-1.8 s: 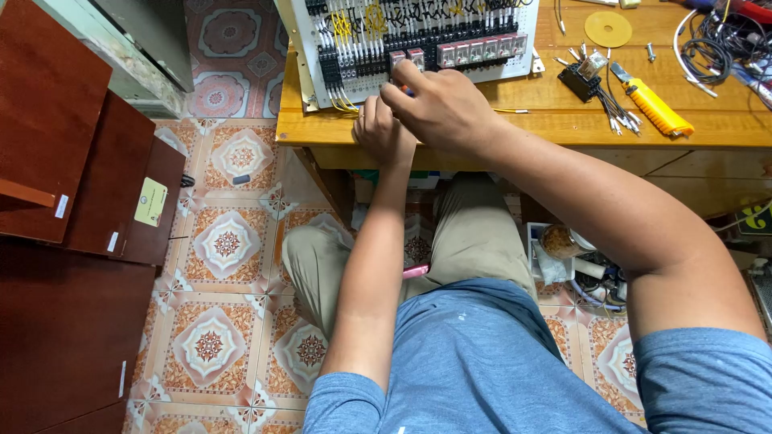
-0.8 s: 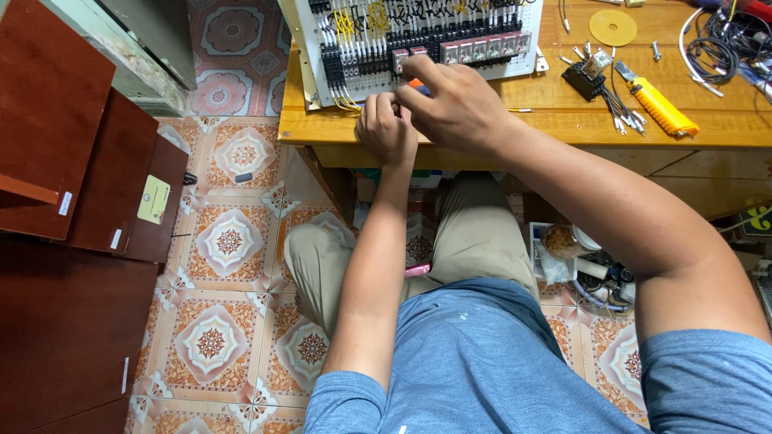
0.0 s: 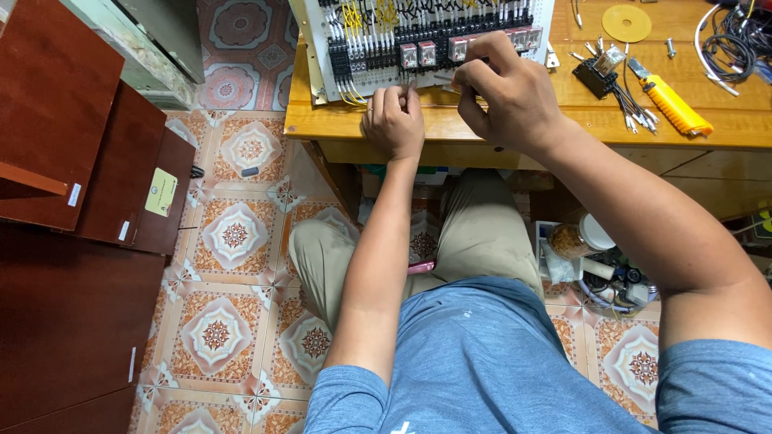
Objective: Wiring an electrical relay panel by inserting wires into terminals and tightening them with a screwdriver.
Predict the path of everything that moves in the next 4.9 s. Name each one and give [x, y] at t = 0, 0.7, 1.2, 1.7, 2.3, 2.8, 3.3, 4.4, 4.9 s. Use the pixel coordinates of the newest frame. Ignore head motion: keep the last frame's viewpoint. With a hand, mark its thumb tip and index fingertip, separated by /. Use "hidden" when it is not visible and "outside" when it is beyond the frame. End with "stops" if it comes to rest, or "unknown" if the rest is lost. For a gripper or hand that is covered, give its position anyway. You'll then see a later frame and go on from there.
orange and blue screwdriver: [461, 84] [460, 86] [456, 87] [452, 87] [433, 74] [425, 72] [421, 74] hidden [448, 88]
left hand: [413, 84]/[406, 102] [413, 83]/[407, 100] [413, 83]/[407, 99] [414, 81]/[408, 93] [415, 76]/[410, 92] [408, 88]/[409, 89] [407, 92]/[408, 94] [402, 92]/[407, 93] [402, 96]/[397, 95]
right hand: [472, 85]/[463, 76] [469, 87]/[462, 80] [465, 89]/[460, 82] [464, 89]/[459, 84] [439, 79]/[439, 77] [425, 90]/[424, 81] [419, 91]/[414, 75] [407, 87]/[413, 75] [429, 50]/[450, 69]

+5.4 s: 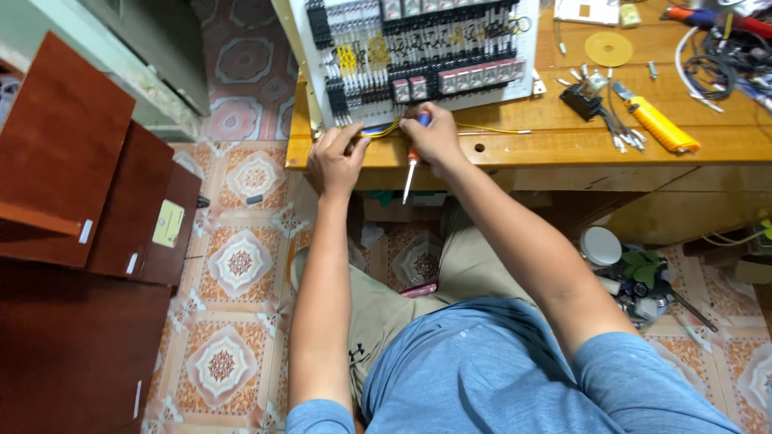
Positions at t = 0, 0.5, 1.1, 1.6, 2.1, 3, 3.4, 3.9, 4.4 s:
orange and blue screwdriver: [414, 154] [410, 157] [411, 158] [440, 172] [557, 168] [532, 131] [538, 133] [553, 169] [499, 166]
yellow wire with white ferrules: [482, 128] [482, 128] [482, 128] [482, 128] [481, 129] [477, 138] [489, 135] [506, 143] [452, 141]
bunch of yellow and blue wires: [378, 130] [380, 132] [379, 134] [377, 134] [375, 134] [373, 135] [362, 137] stops
left hand: [373, 139]/[363, 126] [369, 134]/[360, 132] [371, 139]/[365, 131] [367, 139]/[361, 126] [365, 139]/[356, 123] [352, 136]/[346, 127] [484, 145]/[477, 129] [500, 153]/[499, 147] [450, 149]/[449, 147]
right hand: [399, 125]/[404, 119] [402, 125]/[404, 122] [400, 123]/[403, 121] [417, 136]/[413, 129] [521, 145]/[521, 126] [517, 136]/[519, 130] [519, 140]/[523, 133] [513, 138]/[522, 127] [471, 117]/[468, 122]

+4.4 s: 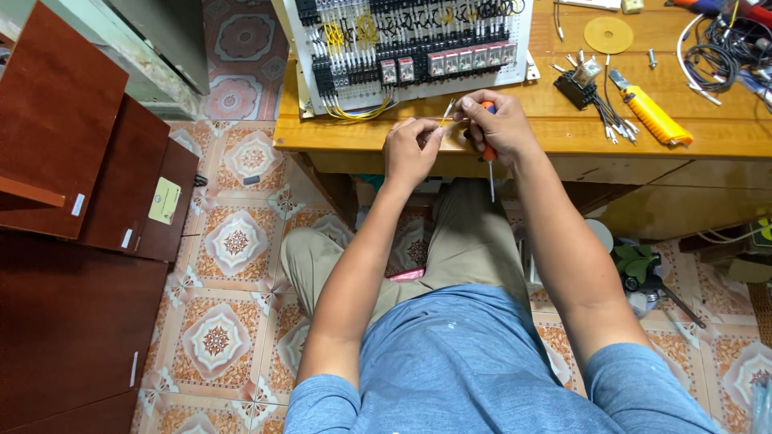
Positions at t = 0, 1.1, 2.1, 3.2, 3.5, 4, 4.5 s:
orange and blue screwdriver: [489, 149] [486, 149] [410, 95] [394, 97] [395, 97] [408, 87] [421, 101]
yellow wire with white ferrules: [443, 123] [407, 150] [401, 156] stops
left hand: [441, 131]/[440, 129] [411, 112]/[411, 117] [398, 103]/[400, 114] [401, 102]/[391, 124] [400, 95]/[392, 124] [400, 98]/[400, 108] [400, 100]/[400, 107]
right hand: [461, 99]/[459, 103] [481, 117]/[476, 101] [417, 108]/[414, 105] [389, 108]/[383, 100] [395, 109]/[381, 103] [422, 98]/[412, 90] [433, 101]/[422, 91]

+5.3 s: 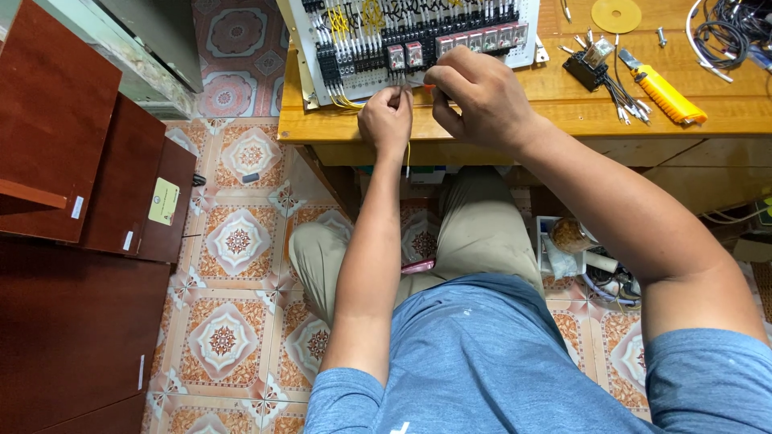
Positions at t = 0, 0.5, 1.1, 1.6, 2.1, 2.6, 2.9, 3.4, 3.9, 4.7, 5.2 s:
orange and blue screwdriver: [429, 86] [417, 74] [406, 77] [412, 73] [420, 76] hidden hidden hidden [432, 87] [445, 89] [443, 90]
yellow wire with white ferrules: [409, 146] [409, 145] [409, 147] [408, 148] [411, 142] [413, 140] [413, 140] [413, 139] [406, 114] [374, 105] [374, 104]
left hand: [407, 88]/[408, 96] [407, 87]/[408, 97] [407, 89]/[396, 113] [412, 90]/[408, 103] [406, 83]/[407, 104] [406, 84]/[408, 93] [406, 86]/[407, 90] [406, 86]/[407, 89] [409, 123]/[403, 98] [344, 101]/[342, 94] [343, 96]/[336, 86]
right hand: [441, 87]/[432, 79] [427, 80]/[423, 78] [411, 93]/[393, 80] [419, 89]/[406, 81] [425, 95]/[414, 84] [413, 87]/[413, 81] [411, 85]/[414, 76] [405, 84]/[414, 82] [432, 52]/[437, 63] [467, 82]/[467, 80] [463, 85]/[467, 83]

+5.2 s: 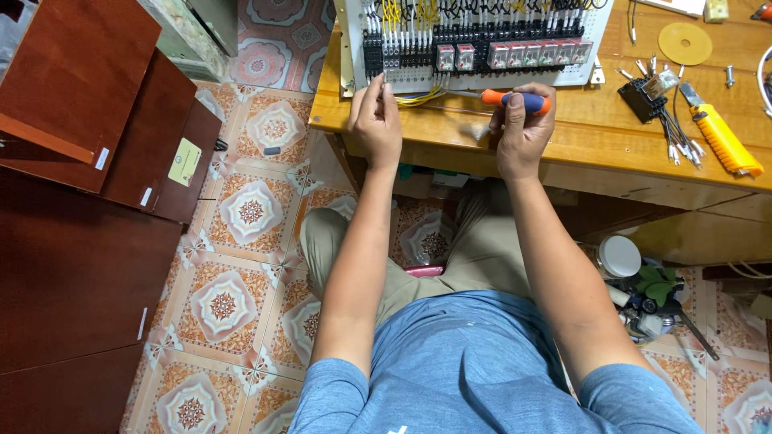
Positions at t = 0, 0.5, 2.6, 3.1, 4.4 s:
orange and blue screwdriver: [495, 98] [494, 97] hidden [412, 50] [477, 41]
left hand: [387, 87]/[382, 76] [387, 89]/[388, 85] [383, 92]/[384, 102] stops

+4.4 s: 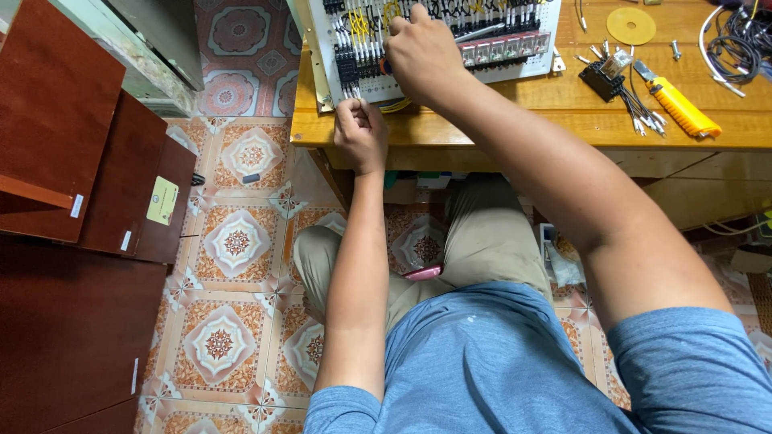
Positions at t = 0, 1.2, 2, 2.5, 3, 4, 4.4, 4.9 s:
orange and blue screwdriver: [444, 42] [370, 45] [381, 67] [377, 69] hidden hidden hidden hidden
left hand: [359, 102]/[364, 111] [366, 97]/[370, 103] [367, 99]/[367, 104] [366, 101]/[367, 104] [363, 102]/[362, 106] [350, 173]/[347, 174] [344, 170]/[340, 169] [365, 100]/[361, 97]
right hand: [394, 49]/[405, 57] [365, 60]/[371, 36] [368, 83]/[366, 61] [371, 88]/[366, 66] [346, 102]/[353, 82] [355, 91]/[340, 85] [351, 88]/[350, 82] [355, 89]/[352, 86]

